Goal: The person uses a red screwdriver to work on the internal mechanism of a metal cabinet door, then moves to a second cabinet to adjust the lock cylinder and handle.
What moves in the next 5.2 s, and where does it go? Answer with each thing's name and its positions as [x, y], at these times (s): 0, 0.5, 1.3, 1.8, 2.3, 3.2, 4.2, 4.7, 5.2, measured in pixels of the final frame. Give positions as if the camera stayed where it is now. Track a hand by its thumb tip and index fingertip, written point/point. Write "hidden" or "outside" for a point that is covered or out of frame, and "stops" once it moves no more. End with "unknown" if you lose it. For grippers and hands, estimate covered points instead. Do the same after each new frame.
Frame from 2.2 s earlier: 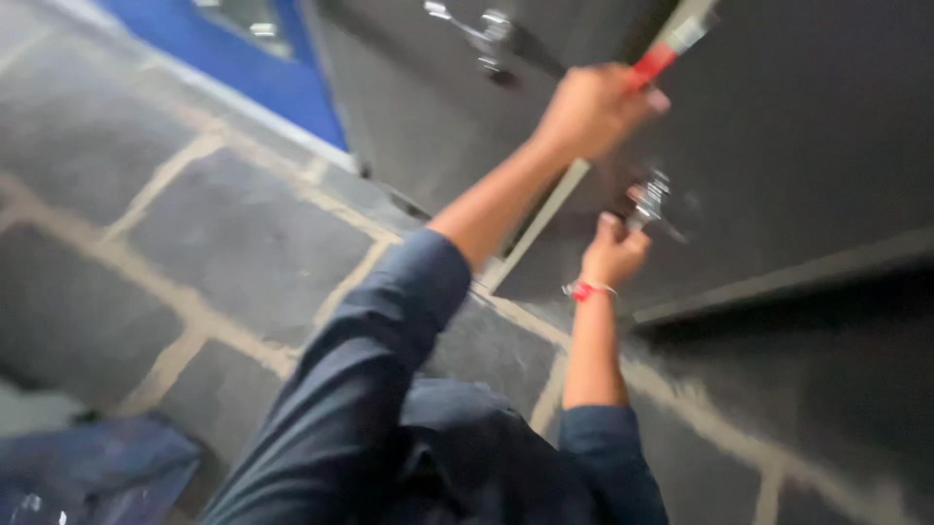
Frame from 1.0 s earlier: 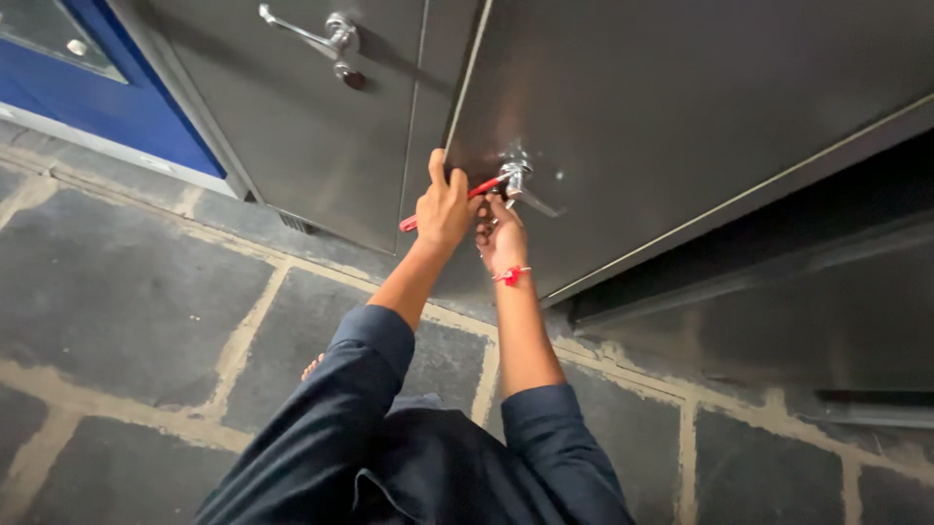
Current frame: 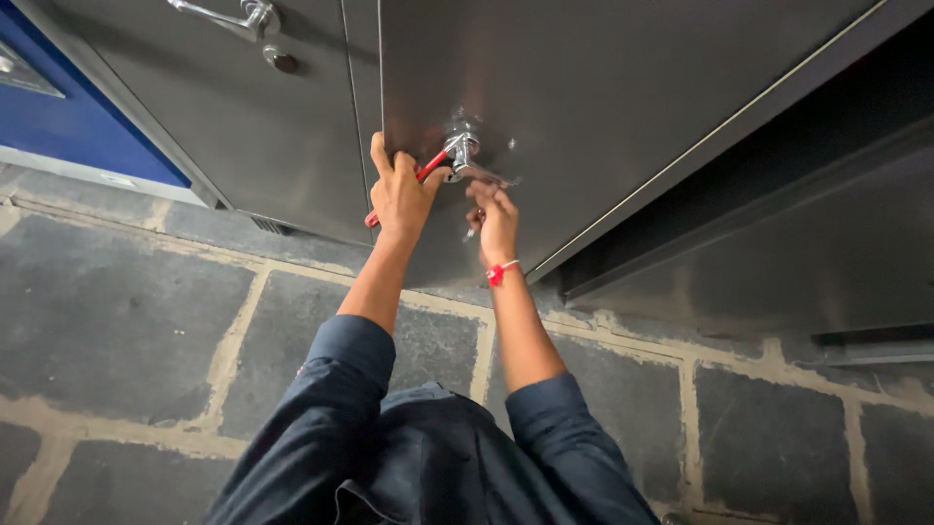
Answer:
keys on a string: [474, 226] [457, 196] [449, 188] [427, 237] [457, 189] [449, 189] [450, 187] [451, 186] [431, 239]
dark grey metal cabinet door: [569, 102] [570, 100] [569, 88] [575, 88] [578, 87] [570, 85] [584, 78] [578, 92] [575, 86]
right hand: [480, 192]/[473, 183] [461, 202]/[462, 200] [452, 183]/[459, 184] [456, 196]/[447, 195] [463, 189]/[465, 207] [449, 194]/[456, 206] [453, 180]/[449, 182] [447, 177]/[446, 186] [463, 196]/[440, 202]

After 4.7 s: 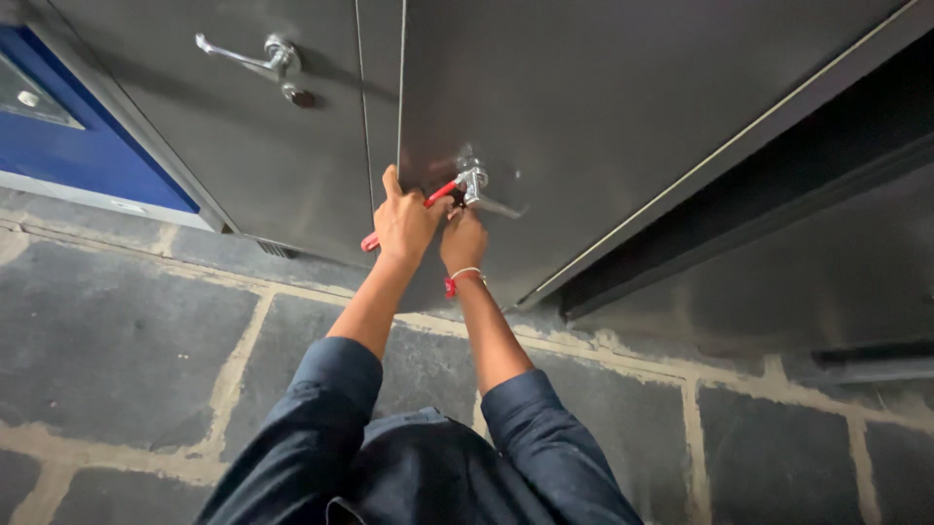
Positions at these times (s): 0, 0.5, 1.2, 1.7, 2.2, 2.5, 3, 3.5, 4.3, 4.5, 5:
red screwdriver: [428, 203] [427, 201] [378, 202] [396, 227] [406, 240] [406, 244] [407, 259] [412, 258] [427, 361] [449, 361] [497, 372]
keys on a string: [457, 211] [437, 262] [464, 230] [475, 251] [452, 313] [473, 256] [438, 310] [478, 265] [439, 356] [440, 346] [441, 325]
dark grey metal cabinet door: [576, 124] [575, 118] [565, 128] [549, 152] [543, 156] [539, 161] [540, 164] [542, 162] [512, 198] stops
left hand: [448, 201]/[419, 203] [446, 200]/[418, 202] [405, 200]/[384, 194] [417, 227]/[408, 214] [422, 237]/[416, 221] [422, 242]/[413, 228] [415, 255]/[410, 234] [420, 255]/[416, 232] [436, 326]/[463, 329] [465, 346]/[474, 343] [460, 269]/[464, 251]
right hand: [453, 203]/[452, 211] [469, 221]/[447, 226] [463, 239]/[457, 240] [471, 257]/[467, 258] [479, 261]/[475, 266] [469, 260]/[472, 262] [471, 263]/[466, 268] [478, 266]/[477, 269] [445, 360]/[442, 349] [435, 405]/[450, 370] [484, 395]/[487, 381]

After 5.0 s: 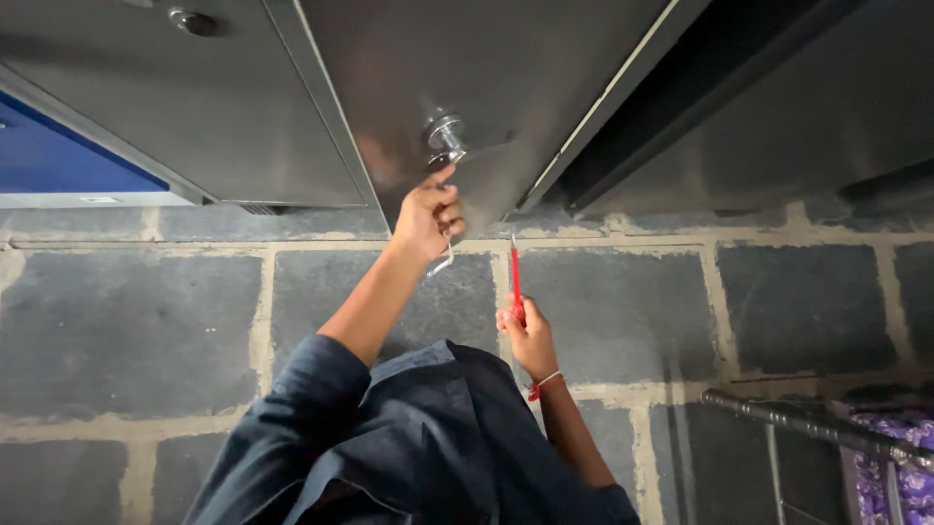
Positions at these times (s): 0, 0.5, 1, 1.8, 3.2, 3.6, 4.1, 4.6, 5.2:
red screwdriver: [517, 287] [482, 241] [476, 227] [478, 206] [544, 247] [491, 217] [530, 187] [576, 261] [617, 262]
keys on a string: [445, 254] [406, 255] [422, 241] [323, 84] [398, 264] hidden hidden hidden hidden
dark grey metal cabinet door: [474, 88] [474, 88] [474, 88] [507, 78] [590, 114] [475, 78] [498, 136] [516, 183] [578, 191]
left hand: [450, 189]/[452, 167] [416, 192]/[420, 171] [418, 200]/[419, 174] [368, 71]/[336, 75] [459, 152]/[372, 96] [435, 150]/[336, 106] unknown
right hand: [507, 314]/[508, 299] [490, 271]/[498, 257] [486, 259]/[492, 238] [492, 248]/[492, 222] [566, 293]/[561, 260] [488, 255]/[496, 211] [516, 190]/[515, 182] [575, 259]/[582, 246] [614, 267]/[631, 253]

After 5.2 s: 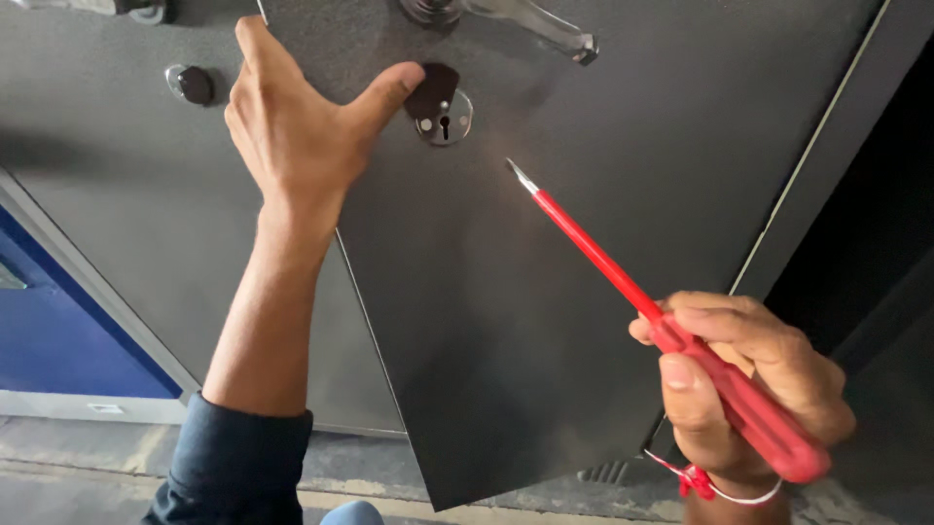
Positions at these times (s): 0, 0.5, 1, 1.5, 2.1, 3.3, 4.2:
red screwdriver: [671, 335] [561, 255] [503, 252] [427, 252] [438, 250] [610, 210] [725, 424]
keys on a string: hidden [294, 317] [313, 262] [315, 294] [313, 285] [322, 297] [341, 289]
dark grey metal cabinet door: [562, 219] [556, 174] [564, 166] [585, 135] [586, 147] [569, 132] [576, 187]
left hand: [409, 70]/[271, 36] [384, 70]/[249, 41] [397, 64]/[260, 48] [388, 63]/[251, 42] [387, 64]/[260, 51] [394, 59]/[259, 34] [410, 60]/[290, 27]
right hand: [668, 348]/[699, 308] [563, 258]/[573, 226] [487, 252]/[496, 225] [384, 394]/[441, 340] [392, 327]/[460, 334] [760, 358]/[744, 345] [758, 519]/[738, 452]

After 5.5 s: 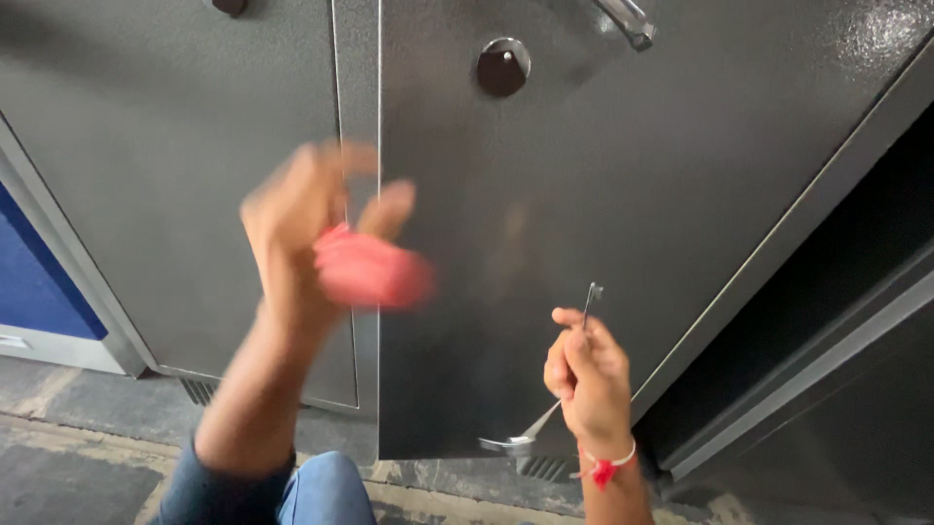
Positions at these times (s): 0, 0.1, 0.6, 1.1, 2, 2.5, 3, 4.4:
red screwdriver: [368, 271] [430, 137] [442, 25] [463, 31] [486, 16] [507, 2] [506, 7] [528, 31]
keys on a string: [562, 394] [588, 302] [566, 389] [575, 278] [576, 117] [569, 81] [519, 184] [609, 162]
dark grey metal cabinet door: [598, 190] [598, 190] [604, 191] [599, 188] [590, 192] [625, 189] [586, 212] [601, 199]
left hand: [415, 207]/[378, 184] [448, 135]/[364, 65] [481, 89]/outside [472, 36]/outside [495, 10]/[387, 1] outside outside/[416, 19] [512, 23]/[461, 5]
right hand: [573, 336]/[553, 322] [579, 327]/[557, 313] [581, 337]/[562, 322] [570, 297]/[568, 283] [586, 102]/[602, 103] [561, 44]/[580, 56] [561, 60]/[568, 75] [712, 32]/outside

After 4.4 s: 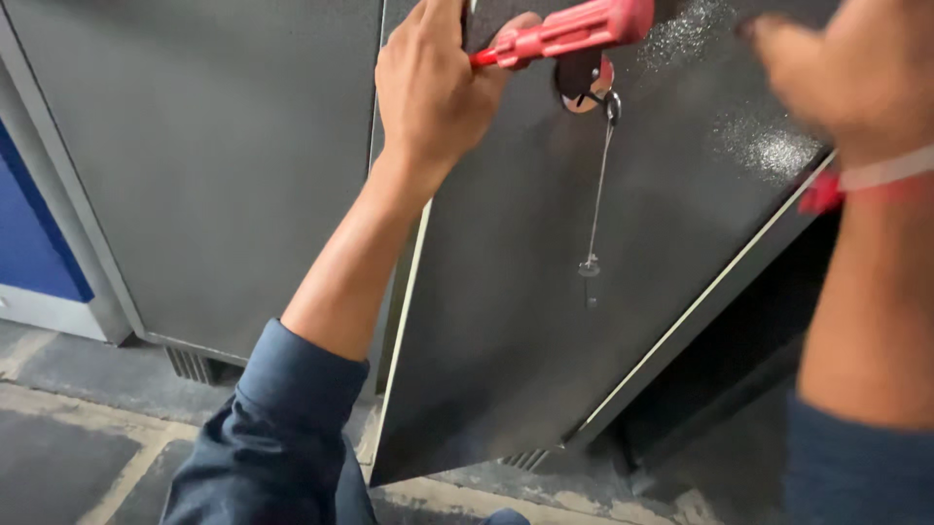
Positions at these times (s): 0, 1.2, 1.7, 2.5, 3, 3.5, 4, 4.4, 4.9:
red screwdriver: [533, 42] [478, 68] [471, 121] [458, 220] [435, 263] [437, 259] [434, 252] [442, 244] [429, 251]
keys on a string: [603, 182] [502, 196] [586, 266] outside outside outside outside outside [504, 163]
dark grey metal cabinet door: [591, 219] [547, 261] [585, 198] [667, 66] [657, 111] [618, 147] [614, 141] [623, 126] [603, 154]
chrome lever door handle: outside outside outside outside outside [597, 65] [557, 183] [567, 152] [551, 263]
left hand: [517, 33]/[467, 9] [470, 70]/[441, 75] unknown
right hand: [714, 64]/[769, 27] [590, 130]/[623, 139] [650, 142]/[661, 156] [537, 202]/[571, 233] [602, 273]/[583, 274] [596, 168]/[641, 153] [525, 212]/[567, 251] [579, 183]/[612, 184] [493, 316]/[497, 317]

